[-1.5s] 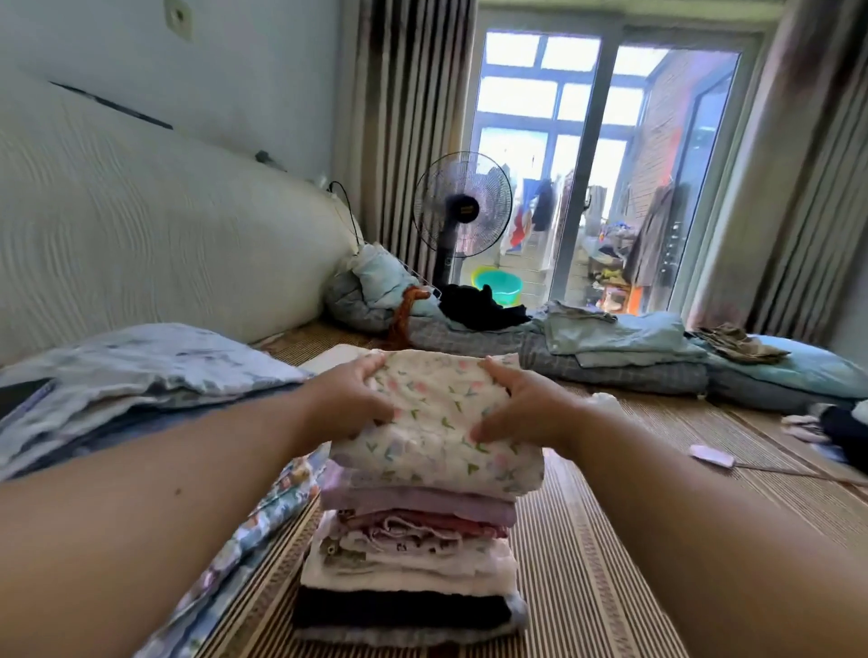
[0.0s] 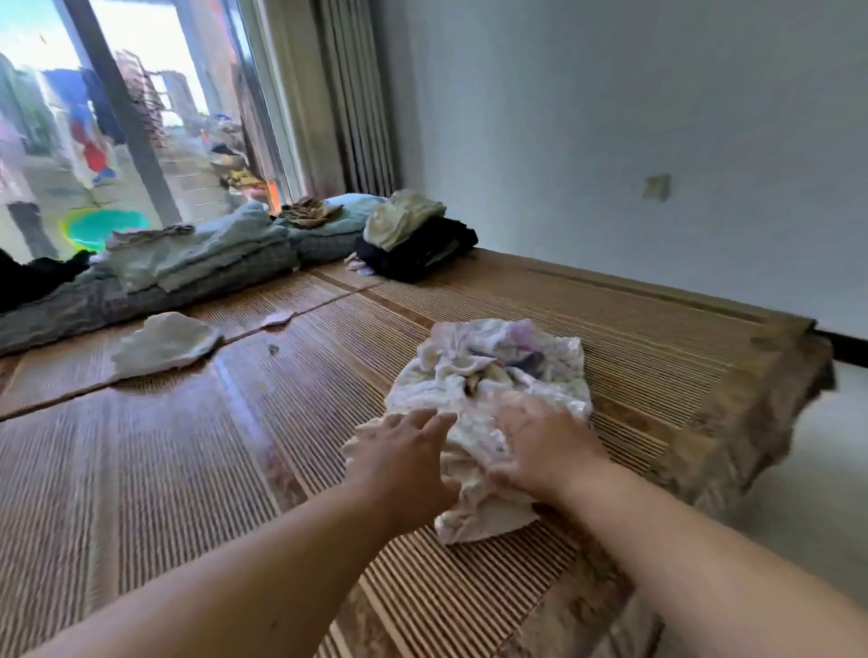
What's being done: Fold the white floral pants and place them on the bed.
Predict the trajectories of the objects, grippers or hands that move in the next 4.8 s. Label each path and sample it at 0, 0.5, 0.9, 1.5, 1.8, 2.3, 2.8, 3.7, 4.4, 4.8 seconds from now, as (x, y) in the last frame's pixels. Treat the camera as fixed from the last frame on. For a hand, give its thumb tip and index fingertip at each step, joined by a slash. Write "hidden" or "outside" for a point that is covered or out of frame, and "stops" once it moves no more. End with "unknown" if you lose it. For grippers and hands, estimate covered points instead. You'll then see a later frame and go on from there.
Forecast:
white floral pants: (472, 421) (497, 379) (275, 326) hidden outside outside hidden hidden hidden hidden
left hand: (459, 476)/(454, 400) (436, 339)/(437, 354) (163, 162)/(168, 172) outside outside outside unknown
right hand: (482, 460)/(486, 406) (513, 345)/(496, 338) (401, 186)/(424, 228) outside (115, 617)/(136, 623) outside unknown

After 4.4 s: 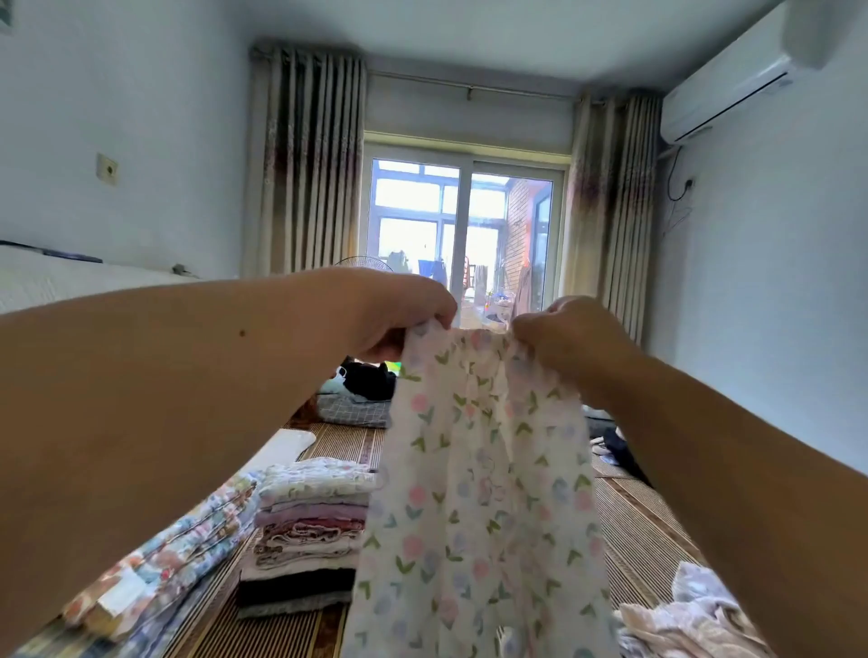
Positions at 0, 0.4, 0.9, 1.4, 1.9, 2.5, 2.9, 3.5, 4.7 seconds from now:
white floral pants: (477, 495) (500, 498) (484, 517) (462, 560) (442, 499) (425, 586) outside outside outside
left hand: (439, 330)/(431, 332) (511, 272)/(499, 340) (497, 350)/(499, 352) (478, 354)/(470, 360) (385, 352)/(368, 364) (256, 538)/(249, 551) (209, 640)/(189, 651) (217, 625)/(197, 643) (256, 637)/(249, 652)
right hand: (516, 327)/(524, 342) (469, 321)/(489, 326) (527, 362)/(501, 355) (493, 581)/(488, 566) (505, 512)/(504, 526) (476, 528)/(492, 541) (460, 597)/(467, 584) (535, 641)/(540, 649) outside/(433, 639)

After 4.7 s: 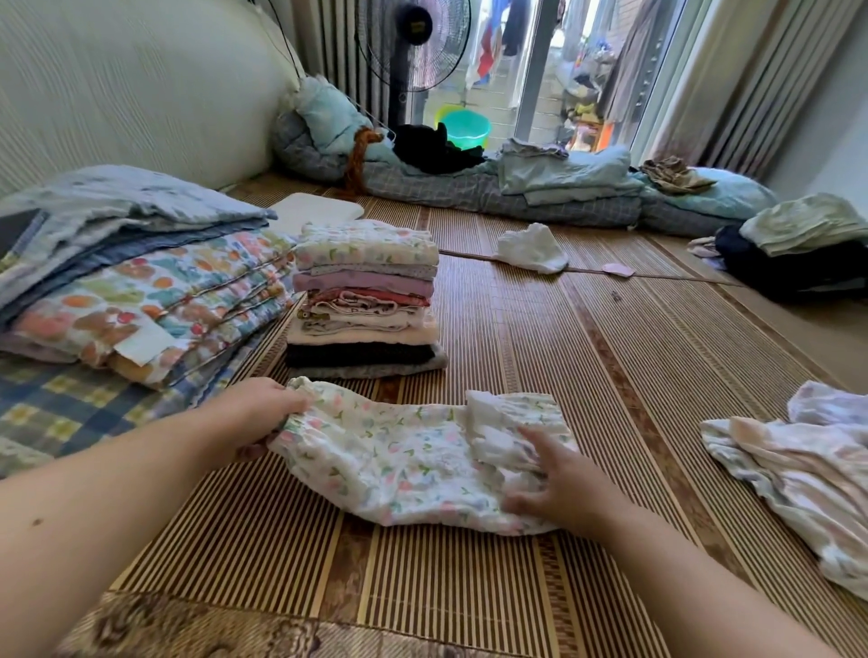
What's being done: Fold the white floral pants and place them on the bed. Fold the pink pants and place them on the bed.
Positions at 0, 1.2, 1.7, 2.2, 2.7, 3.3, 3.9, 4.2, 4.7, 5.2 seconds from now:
white floral pants: (420, 459) (467, 462) (435, 465) (424, 485) (424, 451) (372, 197) (365, 237) (383, 233) stops
pink pants: (807, 468) (807, 468) (807, 468) (807, 468) (807, 468) (807, 468) (807, 468) (807, 468) (807, 468) (815, 492)
left hand: (305, 403)/(301, 415) (336, 447)/(338, 440) (357, 415)/(387, 453) (376, 448)/(314, 399) (384, 473)/(396, 394) (339, 197)/(352, 175) (340, 247)/(333, 217) (367, 238)/(356, 198) (629, 385)/(631, 309) (838, 527)/(828, 459)
right hand: (498, 494)/(506, 426) (576, 417)/(590, 426) (344, 501)/(359, 482) (465, 490)/(483, 429) (470, 472)/(459, 410) (404, 217)/(411, 172) (391, 252)/(410, 216) (388, 235)/(413, 196) (627, 359)/(653, 276) (849, 513)/outside

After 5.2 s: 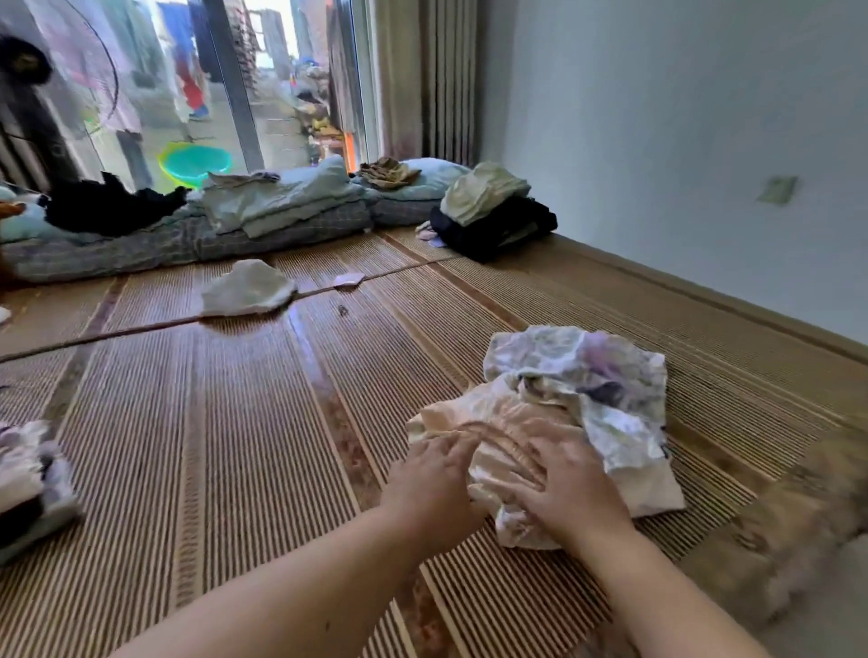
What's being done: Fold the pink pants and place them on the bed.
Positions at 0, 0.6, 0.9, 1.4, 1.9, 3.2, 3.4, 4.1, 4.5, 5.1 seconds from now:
pink pants: (509, 441) (538, 443) (467, 393) outside hidden outside outside outside outside outside
left hand: (489, 494)/(477, 424) (488, 376)/(486, 372) (388, 290)/(375, 287) outside unknown
right hand: (494, 475)/(518, 428) (525, 380)/(538, 380) (481, 236)/(487, 235) outside unknown

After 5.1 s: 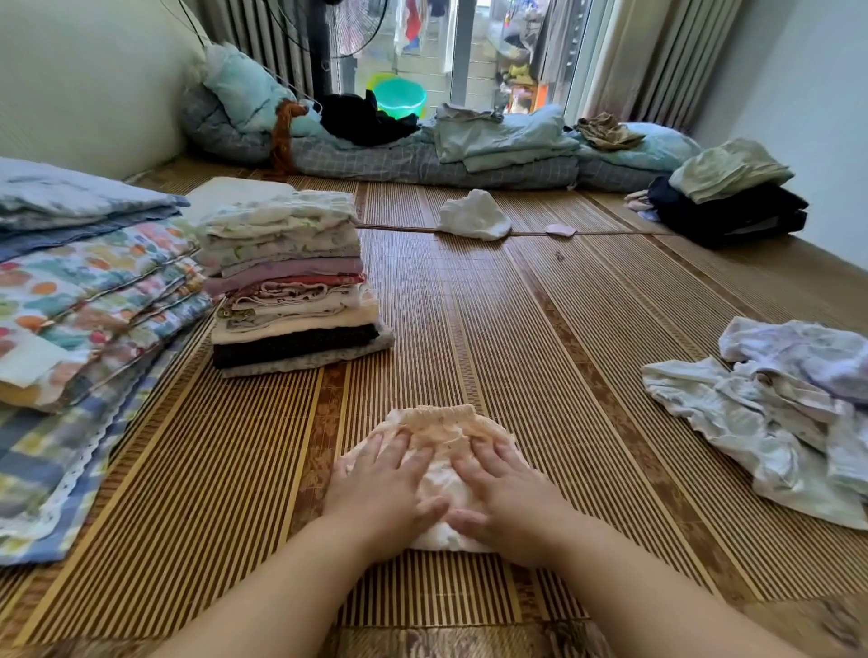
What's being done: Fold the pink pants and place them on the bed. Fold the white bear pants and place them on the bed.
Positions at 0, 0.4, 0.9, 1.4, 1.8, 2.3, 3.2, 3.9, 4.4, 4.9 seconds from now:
pink pants: (437, 475) (462, 535) (451, 496) (394, 357) (296, 188) (314, 263) (276, 220) stops
white bear pants: hidden hidden hidden hidden hidden hidden hidden (817, 392) outside outside
left hand: (449, 493)/(432, 431) (444, 530)/(424, 476) (400, 495)/(377, 403) (313, 323)/(318, 272) (215, 138)/(239, 117) (288, 264)/(248, 215) (355, 213)/(340, 153) (802, 456)/(796, 386) (799, 351)/(791, 354) outside
right hand: (446, 512)/(452, 442) (476, 502)/(481, 482) (484, 485)/(499, 433) (435, 319)/(407, 250) (315, 145)/(293, 114) (312, 267)/(317, 204) (333, 211)/(345, 144) (819, 417)/(838, 390) outside outside

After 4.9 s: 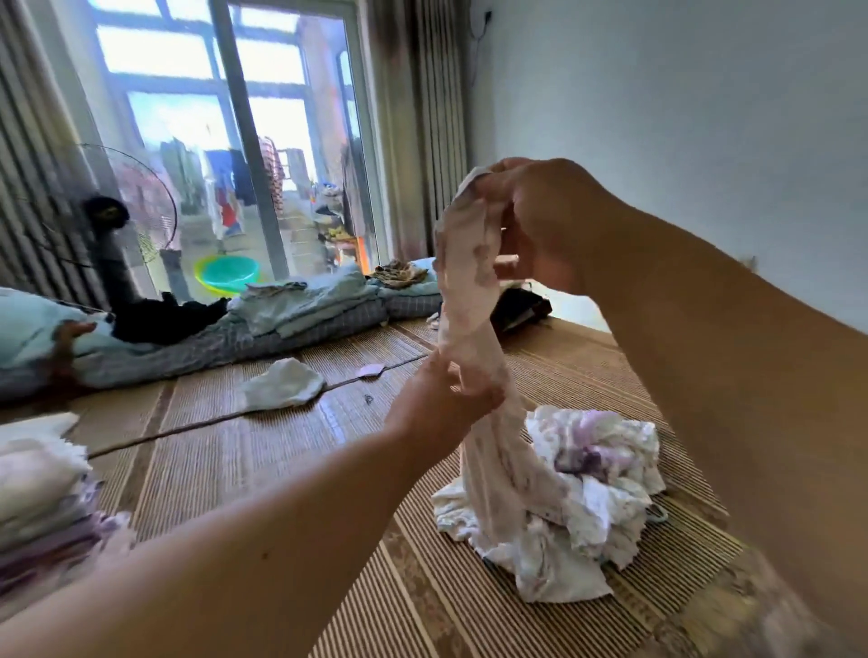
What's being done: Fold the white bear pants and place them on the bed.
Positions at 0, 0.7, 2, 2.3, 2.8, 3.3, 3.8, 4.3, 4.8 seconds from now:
white bear pants: (477, 353) outside outside outside outside outside outside outside (196, 585)
left hand: (502, 395)/(483, 371) (62, 592)/(86, 618) outside outside unknown
right hand: (472, 198)/(453, 202) (373, 440)/(336, 468) (139, 489)/(119, 506) outside outside outside (97, 441)/(104, 431) outside (187, 365)/(171, 376)

